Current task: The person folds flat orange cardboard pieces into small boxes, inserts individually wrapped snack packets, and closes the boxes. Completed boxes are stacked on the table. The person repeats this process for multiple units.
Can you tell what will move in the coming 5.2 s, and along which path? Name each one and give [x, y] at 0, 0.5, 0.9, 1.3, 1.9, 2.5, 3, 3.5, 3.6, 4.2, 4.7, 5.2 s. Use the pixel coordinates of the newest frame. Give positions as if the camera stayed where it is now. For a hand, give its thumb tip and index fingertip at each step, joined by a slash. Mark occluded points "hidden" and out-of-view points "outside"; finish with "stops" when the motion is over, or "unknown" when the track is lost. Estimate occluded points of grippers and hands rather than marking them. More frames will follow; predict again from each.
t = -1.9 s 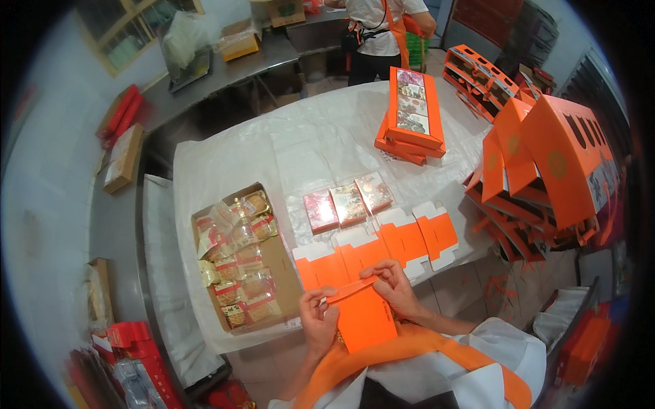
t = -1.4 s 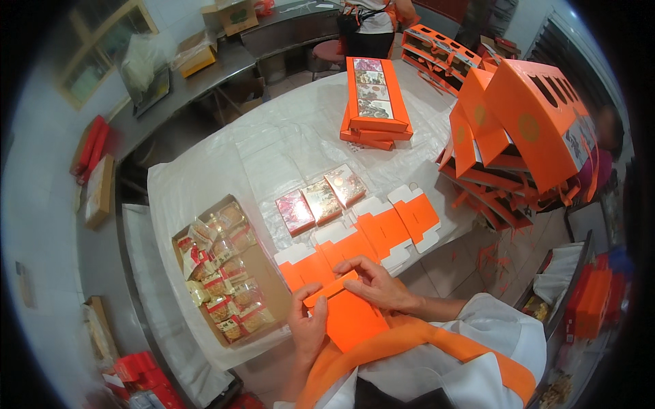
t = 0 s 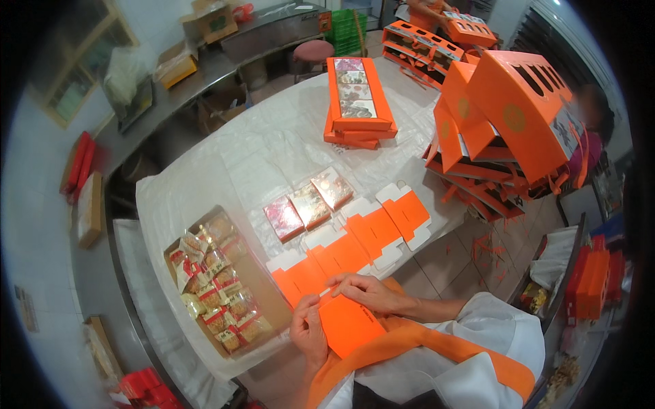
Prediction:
orange box with grey mountain print: [349, 323] [325, 288] [305, 266] [281, 253] [261, 237] stops
orange box with grey mountain print: [299, 279] [299, 279] [299, 279] [299, 279] [299, 279] [300, 280] [304, 269] [378, 249] [377, 258] [384, 285] [383, 296] [382, 291]
left hand: [312, 308]/[317, 303] [313, 307]/[332, 290] [306, 277]/[296, 268] [287, 271]/[269, 270] [286, 307]/[274, 297] [307, 297]/[292, 296] [287, 285]/[280, 281] [339, 250]/[351, 238] [341, 255]/[350, 243] [349, 286]/[315, 264] [340, 277]/[346, 276] [337, 269]/[327, 268]
right hand: [342, 293]/[333, 293] [328, 243]/[315, 244] [310, 257]/[301, 256] [304, 259]/[304, 255] [282, 241]/[280, 244] [327, 296]/[320, 279] [327, 290]/[325, 295] [361, 268]/[352, 255] [355, 272]/[345, 261] [374, 248]/[368, 230] [362, 273]/[360, 272] [376, 248]/[370, 252]

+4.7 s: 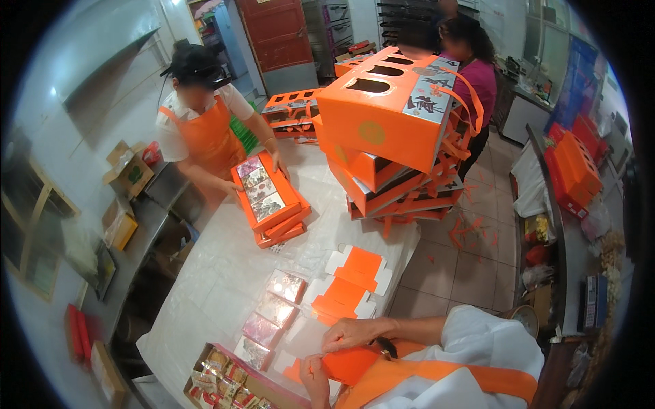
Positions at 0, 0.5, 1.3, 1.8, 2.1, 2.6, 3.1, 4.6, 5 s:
orange box with grey mountain print: [348, 363] [330, 366] [315, 384] [308, 382] [308, 383] outside outside [314, 392] [316, 396]
left hand: [316, 360]/[322, 357] [304, 358]/[297, 360] [333, 367]/[321, 365] [319, 361]/[315, 356] [320, 365]/[317, 362] [314, 407]/[301, 408] outside [313, 394]/[299, 386] [312, 387]/[312, 387]
right hand: [330, 350]/[330, 349] [319, 331]/[318, 335] [345, 352]/[335, 346] [332, 343]/[327, 344] [334, 343]/[331, 346] [294, 396]/[294, 398] outside/[258, 408] [299, 369]/[294, 367] [328, 362]/[326, 367]

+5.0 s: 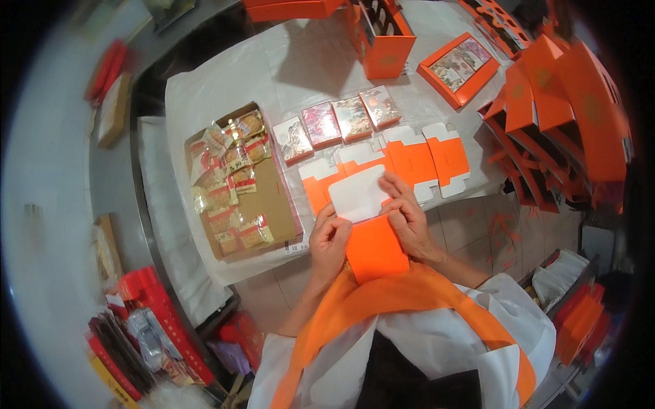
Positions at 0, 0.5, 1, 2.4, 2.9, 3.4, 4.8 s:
orange box with grey mountain print: [374, 245] [374, 249] [371, 244] [296, 144] stops
orange box with pink print: [363, 164] [363, 164] [363, 164] [363, 164] [363, 164] [363, 164] [362, 182]
left hand: [349, 223]/[348, 223] [364, 227]/[353, 216] [351, 220]/[355, 213] [320, 210]/[315, 206] [356, 208]/[351, 203] [358, 188]/[344, 180] [346, 188]/[353, 189]
right hand: [391, 212]/[384, 215] [390, 218]/[387, 202] [391, 205]/[384, 209] [314, 152]/[316, 149] [378, 194]/[377, 180] [380, 208]/[377, 187] [389, 206]/[385, 201]

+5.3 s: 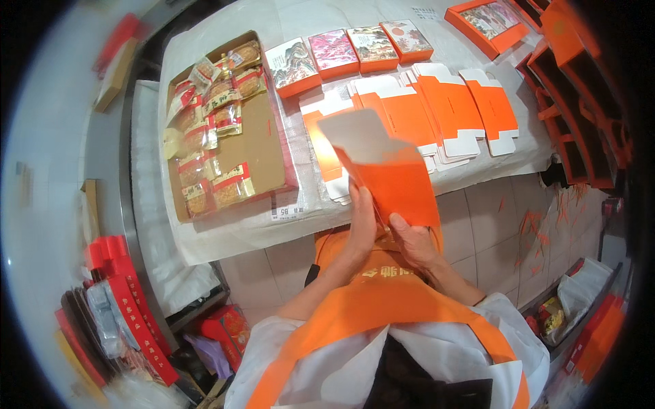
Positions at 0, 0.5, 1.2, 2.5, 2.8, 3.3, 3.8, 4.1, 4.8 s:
orange box with pink print: [389, 184] [370, 228] [386, 248] [378, 254] [371, 255] [295, 252] [224, 260] [245, 240] [276, 223]
wrapped mooncake packet: [231, 186] [231, 186] [231, 186] [231, 186] [231, 186] [231, 186] [247, 168] [241, 151] hidden
left hand: [366, 185]/[370, 173] [362, 235]/[339, 203] [370, 237]/[364, 209] [360, 228]/[368, 220] [364, 240]/[363, 231] [283, 253]/[273, 231] [221, 281]/[222, 264] [225, 269]/[215, 261] [253, 251]/[237, 240]
right hand: [393, 214]/[387, 196] [429, 259]/[417, 241] [407, 213]/[397, 227] [396, 219]/[388, 217] [397, 224]/[389, 226] [244, 173]/[246, 158] [230, 170]/[224, 144] [261, 134]/[261, 102] [322, 196]/[313, 187]

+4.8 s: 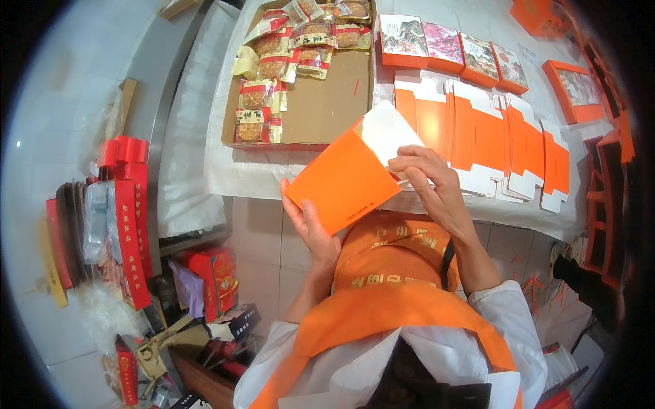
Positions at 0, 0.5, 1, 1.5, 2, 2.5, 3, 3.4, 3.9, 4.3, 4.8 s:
orange box with pink print: [345, 180] [403, 253] [401, 252] [401, 252] [401, 252] [435, 224] [448, 173] [461, 41] [446, 41] stops
left hand: [303, 200]/[285, 182] [393, 244]/[389, 225] [394, 245]/[377, 228] [393, 236]/[391, 224] [384, 235]/[388, 232] [430, 234]/[434, 220] [441, 170]/[430, 156] [425, 178]/[427, 170] [437, 170]/[431, 154] [461, 136]/[449, 114] [472, 116]/[465, 112]
right hand: [407, 172]/[398, 159] [419, 227]/[413, 218] [420, 241]/[430, 228] [421, 231]/[422, 224] [424, 236]/[417, 235] [437, 182]/[431, 173] [470, 199]/[469, 178] [482, 58]/[474, 60] [496, 143]/[504, 128] [467, 174]/[481, 151] [470, 175]/[480, 153]

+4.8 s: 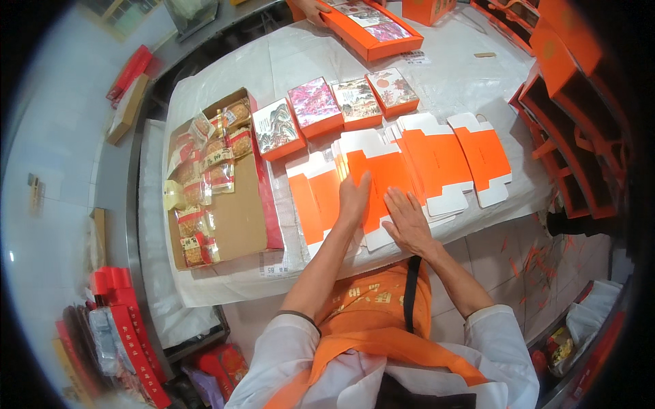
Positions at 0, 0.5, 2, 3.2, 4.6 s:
orange box with white flaps: [381, 186] [363, 230] [348, 330] [346, 332] [229, 290]
wrapped mooncake packet: [193, 249] [193, 249] [193, 249] [193, 249] [240, 245]
left hand: [363, 168]/[360, 165] [324, 242]/[342, 253] [328, 314]/[322, 305] [338, 312]/[331, 306] [216, 312]/[204, 304]
right hand: [388, 221]/[389, 197] [409, 249]/[392, 237] [373, 301]/[373, 282] [362, 304]/[360, 309] [254, 239]/[249, 209]

